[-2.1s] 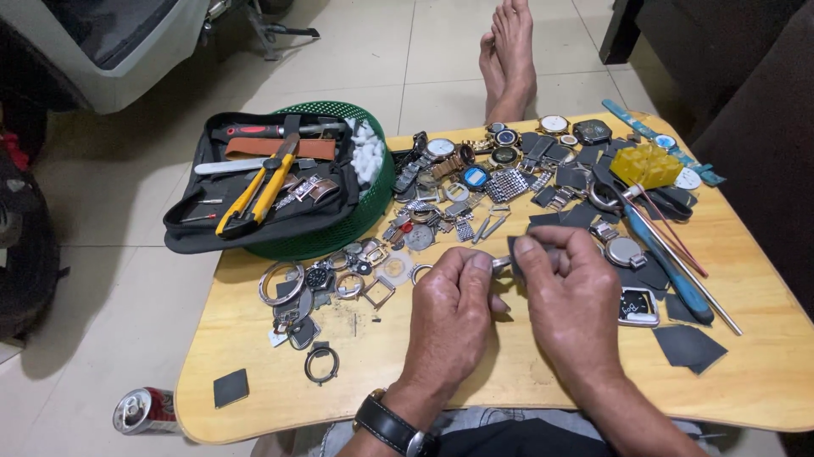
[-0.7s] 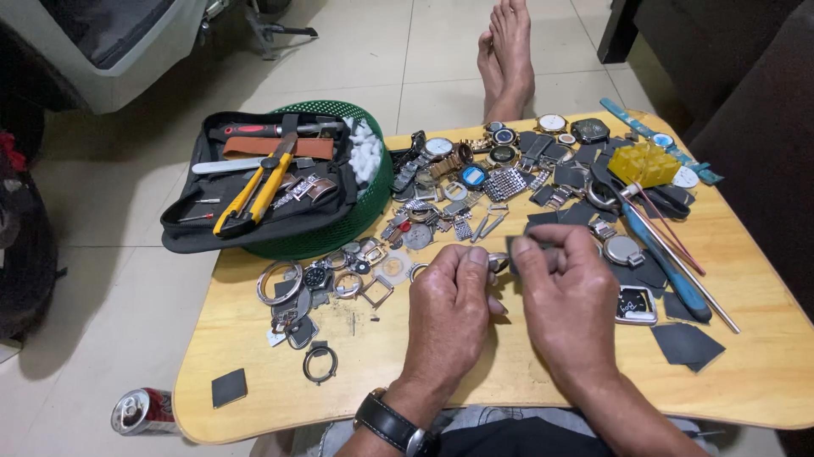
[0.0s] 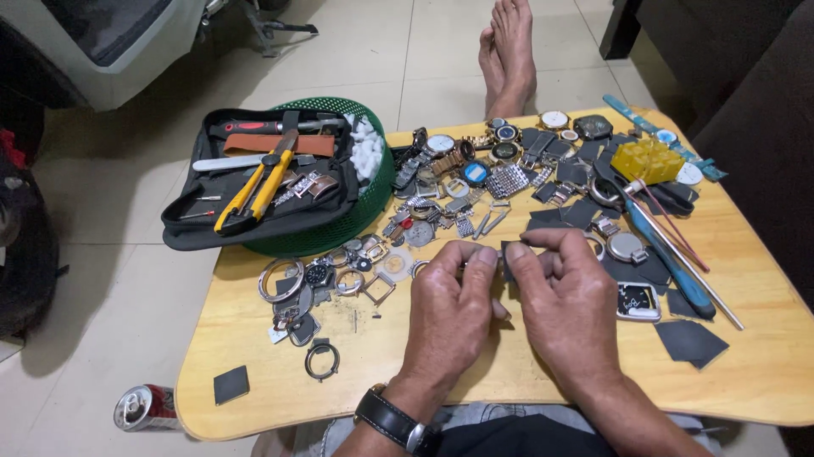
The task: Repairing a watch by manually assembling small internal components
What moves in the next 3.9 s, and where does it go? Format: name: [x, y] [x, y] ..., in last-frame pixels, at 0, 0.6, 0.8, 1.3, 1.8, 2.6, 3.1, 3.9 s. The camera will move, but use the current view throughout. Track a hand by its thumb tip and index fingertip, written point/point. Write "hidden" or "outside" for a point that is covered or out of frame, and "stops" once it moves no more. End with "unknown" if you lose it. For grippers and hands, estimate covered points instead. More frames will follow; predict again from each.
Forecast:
small dark sandpaper piece: [507, 256] [530, 244] [512, 253] [513, 251] [507, 254] [508, 249] stops
right hand: [513, 247]/[522, 244] [534, 231]/[538, 227] [520, 238]/[522, 232] [520, 237]/[524, 233] [512, 242]/[515, 237] [515, 237]/[518, 236] stops

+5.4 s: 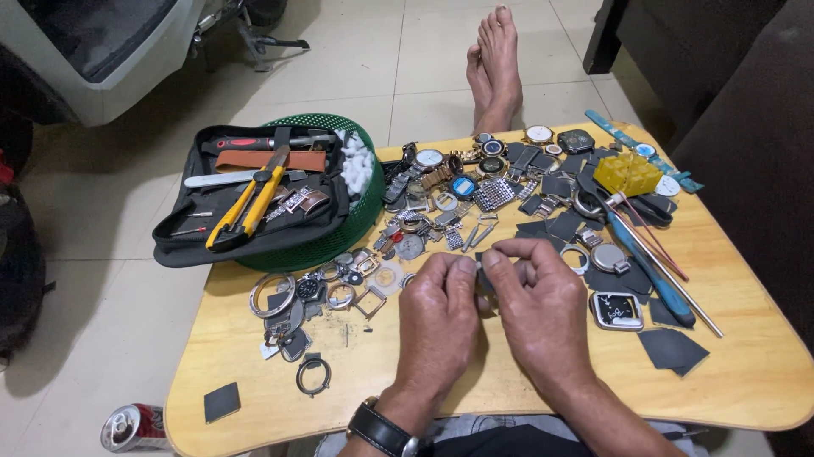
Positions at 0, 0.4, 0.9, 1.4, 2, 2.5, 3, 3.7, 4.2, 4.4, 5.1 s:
small dark sandpaper piece: [483, 270] [488, 261] [486, 260] [487, 261] [481, 273] [481, 269] [481, 273] [485, 254] [486, 256] [480, 266] [499, 270]
left hand: [473, 260]/[481, 277] [477, 264]/[487, 285] [476, 262]/[485, 283] [466, 257]/[480, 276] [466, 254]/[478, 276] [464, 253]/[477, 274] [468, 254]/[480, 277] [469, 256]/[479, 278] [471, 259]/[483, 278] [466, 255]/[478, 275] [460, 267]/[463, 248]

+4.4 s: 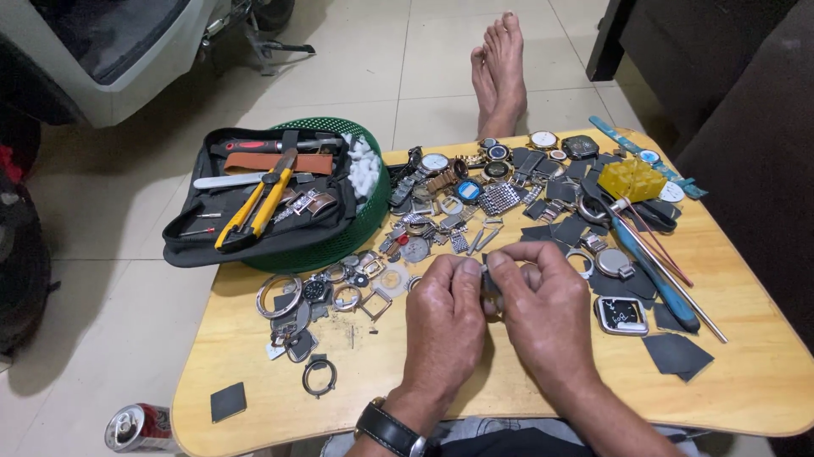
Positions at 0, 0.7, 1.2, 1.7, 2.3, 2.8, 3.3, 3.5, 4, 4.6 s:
silver metal watch case: [483, 270] [488, 276] [489, 273] [502, 285] [500, 277] [505, 277] [503, 278] [508, 280] [514, 281] [506, 277]
small dark sandpaper piece: [488, 273] [507, 277] [514, 269] [516, 271] [516, 274] [517, 270] [514, 271] [516, 267] [519, 259] [513, 267]
left hand: [475, 261]/[487, 281] [468, 273]/[471, 255] [474, 269]/[476, 250] [492, 272]/[493, 265] [499, 279]/[498, 281] [502, 280]/[500, 285] [500, 281]/[498, 286] [504, 284]/[500, 291] [507, 284]/[505, 290] [501, 281]/[499, 286]
right hand: [493, 254]/[496, 258] [509, 256]/[509, 251] [518, 251]/[520, 260] [512, 252]/[512, 259] [516, 255]/[525, 241] [517, 259]/[525, 247] [518, 259]/[523, 251] [518, 254]/[525, 244] [524, 245]/[529, 240] [518, 256]/[523, 252]

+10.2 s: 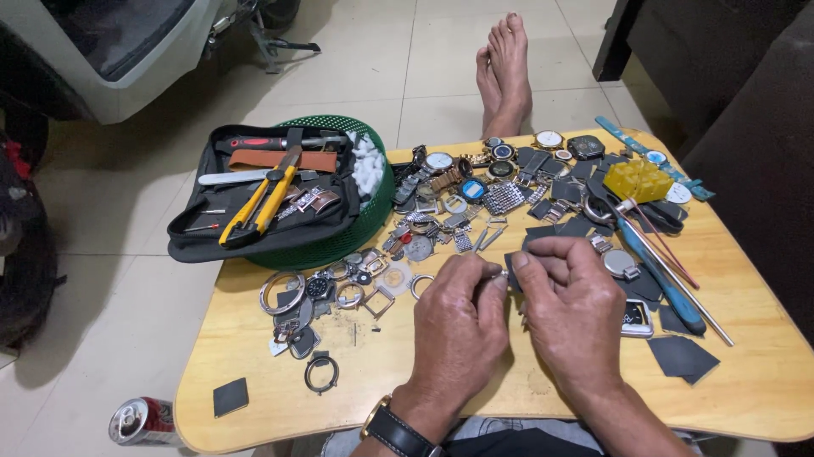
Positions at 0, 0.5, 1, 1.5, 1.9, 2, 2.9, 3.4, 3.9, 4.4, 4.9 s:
small dark sandpaper piece: [513, 269] [524, 253] [515, 257] [513, 258] [510, 267] [511, 265] [515, 258] [516, 261] [512, 263] stops
left hand: [495, 277]/[495, 287] [499, 278]/[497, 286] [506, 278]/[502, 273] [503, 285]/[504, 283] [494, 278]/[495, 278] [497, 279]/[499, 281] [493, 273]/[495, 272] [490, 269]/[492, 268] stops
right hand: [519, 257]/[527, 249] [528, 238]/[537, 234] [518, 253]/[531, 241] [517, 254]/[523, 242] [514, 263]/[521, 254] [516, 258]/[523, 248] [516, 250]/[526, 242] [517, 252]/[527, 246] [516, 253]/[524, 247] [510, 250]/[516, 249] [513, 247]/[521, 241]

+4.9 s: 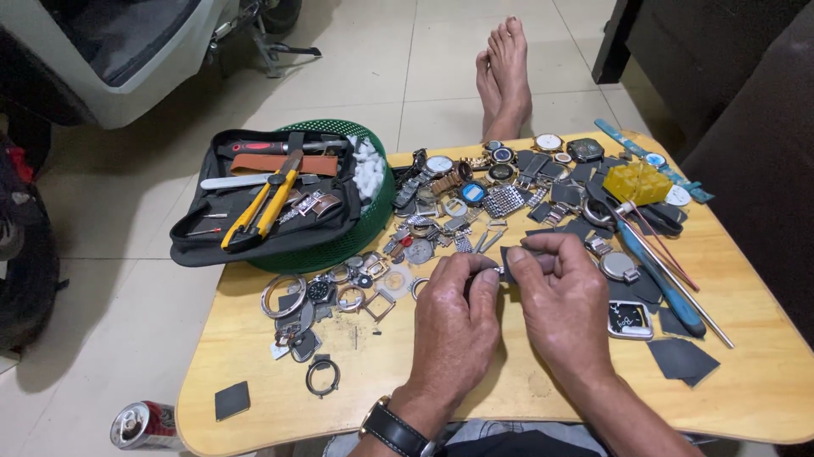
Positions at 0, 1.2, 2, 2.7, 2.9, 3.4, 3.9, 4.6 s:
left hand: [488, 274]/[493, 270] [484, 271]/[489, 270] [483, 272]/[488, 267] [490, 275]/[489, 281] [493, 278]/[492, 282] [497, 282]/[495, 290] [494, 283]/[496, 288] [494, 275]/[489, 261]

